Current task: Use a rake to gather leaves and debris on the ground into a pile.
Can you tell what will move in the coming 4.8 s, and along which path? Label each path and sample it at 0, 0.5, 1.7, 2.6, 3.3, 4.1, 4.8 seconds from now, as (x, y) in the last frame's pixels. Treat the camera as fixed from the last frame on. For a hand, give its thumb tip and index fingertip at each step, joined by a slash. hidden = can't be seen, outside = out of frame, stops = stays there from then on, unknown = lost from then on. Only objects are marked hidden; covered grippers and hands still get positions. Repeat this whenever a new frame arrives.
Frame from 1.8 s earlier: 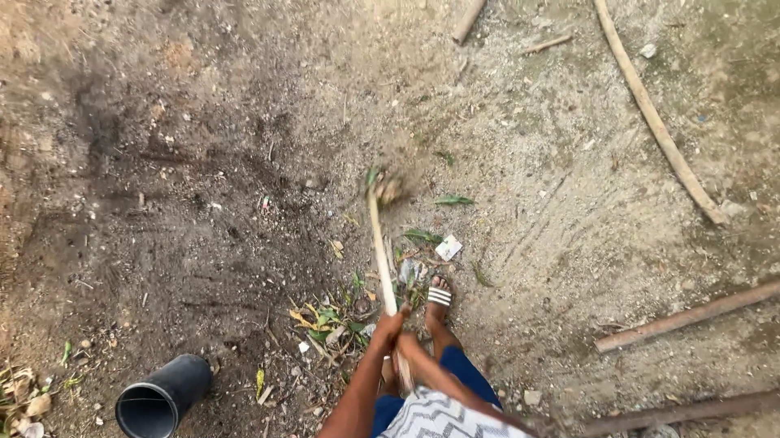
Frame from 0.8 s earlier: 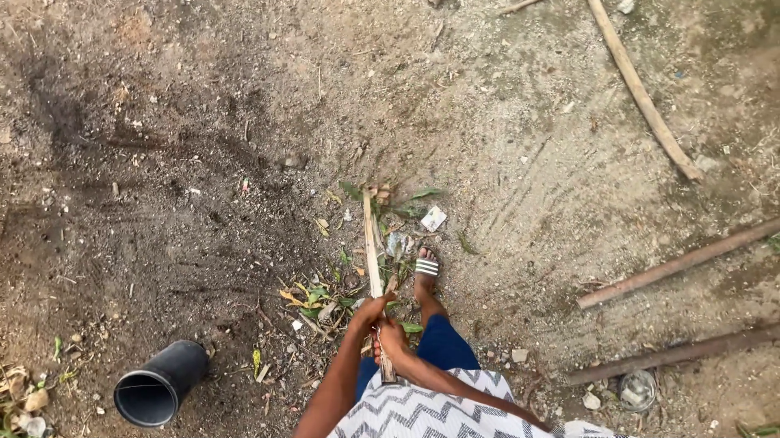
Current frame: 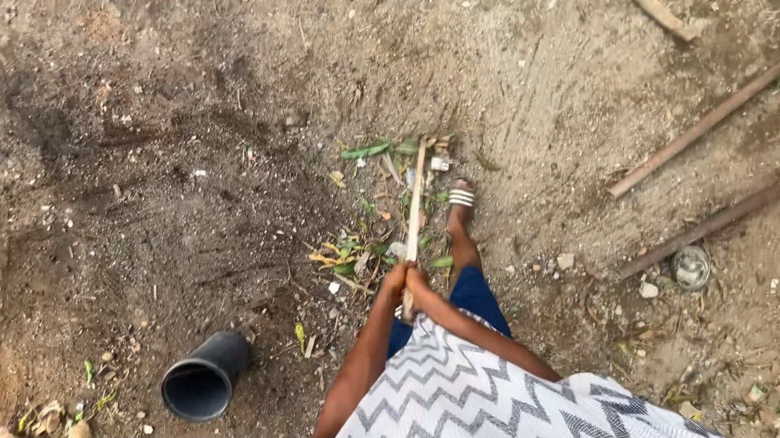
wooden-handled rake: (414, 213) (413, 253) (384, 211) (356, 160) (351, 228) (347, 310) (317, 297)
pile of green leaves and litter: (369, 231) (369, 231) (369, 231) (369, 231) (369, 231) (348, 259) (333, 297)
left hand: (411, 260)/(416, 268) (418, 314)/(423, 318) (395, 293)/(387, 283) (379, 241)/(368, 230) (377, 251)/(382, 266) (373, 362)/(388, 382) (351, 340)/(334, 328)
right hand: (434, 247)/(426, 256) (426, 317)/(418, 320) (396, 253)/(392, 267) (376, 207)/(377, 227) (376, 274)/(373, 287) (377, 366)/(375, 384) (360, 332)/(358, 339)

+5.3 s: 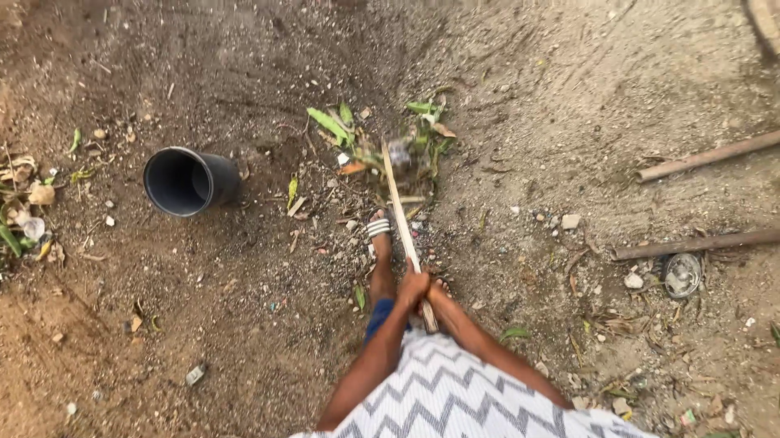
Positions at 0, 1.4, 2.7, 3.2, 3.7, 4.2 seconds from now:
wooden-handled rake: (401, 223) (416, 219) (348, 186) (374, 233) (283, 189) (343, 224)
pile of green leaves and litter: (396, 146) (397, 197) (403, 197) (396, 196) (375, 192) (375, 192)
left hand: (427, 271)/(410, 260) (429, 273)/(424, 270) (381, 237)/(364, 220) (397, 280)/(383, 268) (325, 235)/(298, 225) (359, 268)/(344, 254)
right hand: (420, 272)/(413, 286) (420, 282)/(410, 294) (376, 241)/(374, 246) (395, 288)/(400, 284) (322, 244)/(321, 251) (364, 284)/(361, 292)

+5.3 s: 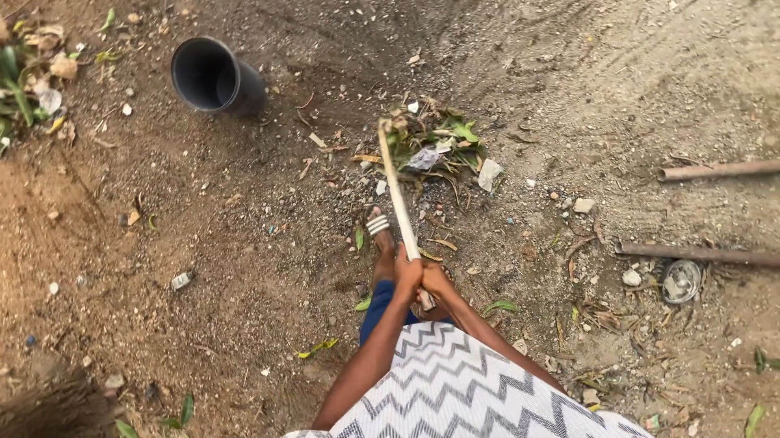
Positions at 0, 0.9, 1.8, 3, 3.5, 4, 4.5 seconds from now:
wooden-handled rake: (396, 198) (378, 206) (352, 188) (342, 138) (328, 135) (380, 204) (390, 216)
pile of green leaves and litter: (433, 146) (424, 144) (409, 142) (429, 135) (429, 135) (432, 146) (437, 151)
left hand: (415, 256)/(399, 234) (394, 258)/(380, 245) (366, 232)/(353, 215) (369, 189)/(350, 172) (370, 173)/(358, 172) (402, 252)/(393, 233) (422, 269)/(409, 263)
right hand: (414, 267)/(410, 272) (391, 268)/(388, 275) (369, 241)/(367, 250) (370, 209)/(367, 217) (365, 189)/(369, 201) (398, 262)/(393, 273) (417, 280)/(414, 291)

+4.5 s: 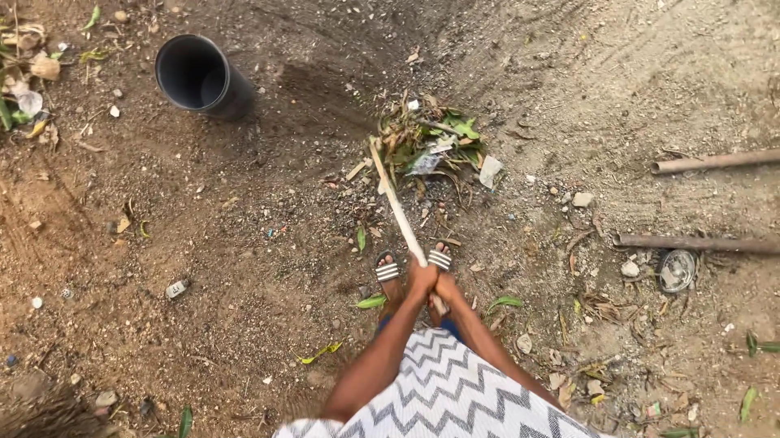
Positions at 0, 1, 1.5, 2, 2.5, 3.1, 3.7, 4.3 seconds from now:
wooden-handled rake: (397, 211) (412, 210) (385, 183) (374, 208) (404, 285) (434, 261) (402, 270) (425, 210)
left hand: (433, 262)/(418, 257) (437, 227)/(439, 228) (421, 199)/(417, 200) (410, 201)/(409, 204) (439, 262)/(441, 257) (490, 222)/(476, 243) (456, 239)/(436, 256) (481, 204)/(455, 210)
right hand: (427, 274)/(425, 284) (437, 236)/(440, 247) (420, 207)/(420, 221) (414, 213)/(419, 223) (437, 269)/(449, 268) (483, 219)/(500, 220) (459, 235)/(470, 239) (484, 202)/(489, 214)

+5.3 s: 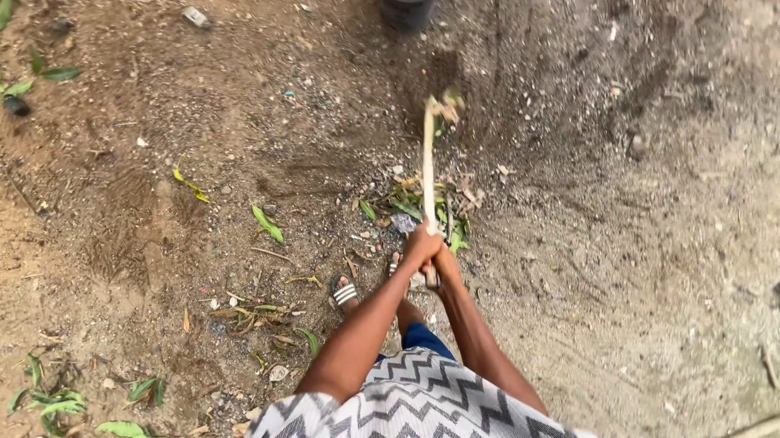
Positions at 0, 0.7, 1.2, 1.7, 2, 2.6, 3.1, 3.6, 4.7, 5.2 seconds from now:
wooden-handled rake: (428, 183) (352, 249) (271, 302) (319, 316) (257, 359) (309, 337) (293, 362) (330, 342) (350, 379) (345, 377)
left hand: (436, 237)/(426, 221) (373, 315)/(356, 288) (320, 309)/(316, 312) (354, 359)/(338, 342) (304, 383)/(295, 373) (352, 335)/(344, 328) (335, 370)/(337, 368) (379, 345)/(372, 346) (394, 355)/(381, 365) (394, 375)/(382, 377)
right hand: (436, 239)/(426, 247) (373, 319)/(367, 325) (314, 328)/(316, 339) (353, 361)/(349, 356) (314, 385)/(315, 394) (360, 355)/(365, 366) (348, 378)/(345, 383) (394, 345)/(392, 351) (403, 386)/(409, 394) (390, 399)/(398, 406)

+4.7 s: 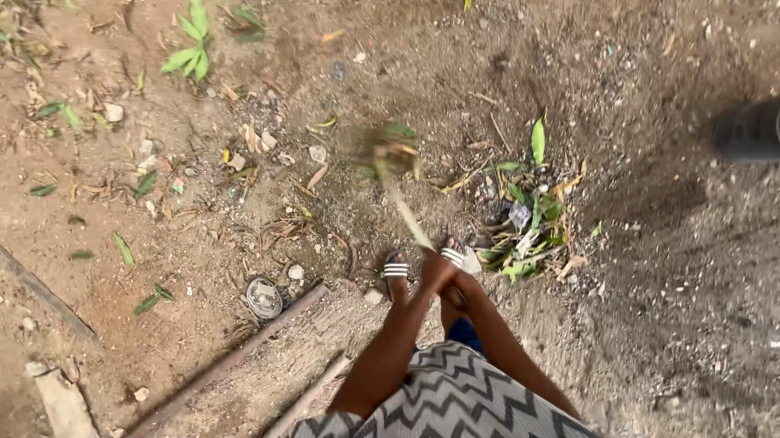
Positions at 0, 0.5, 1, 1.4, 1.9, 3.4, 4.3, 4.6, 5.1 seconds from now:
wooden-handled rake: (407, 217) (424, 210) (425, 223) (496, 223) (483, 192) (443, 87) (487, 12) (506, 47) (478, 38)
left hand: (445, 249)/(422, 241) (441, 256)/(423, 246) (462, 247)/(441, 243) (515, 246)/(507, 255) (511, 218)/(505, 230) (465, 102)/(458, 106) (493, 72)/(477, 65) (486, 79)/(481, 77) (490, 93)/(470, 75)
right hand: (433, 269)/(428, 277) (434, 261)/(430, 271) (463, 262)/(464, 272) (507, 251)/(506, 261) (502, 217)/(497, 230) (455, 134)/(447, 138) (484, 76)/(473, 80) (483, 90)/(470, 89) (481, 112)/(470, 110)

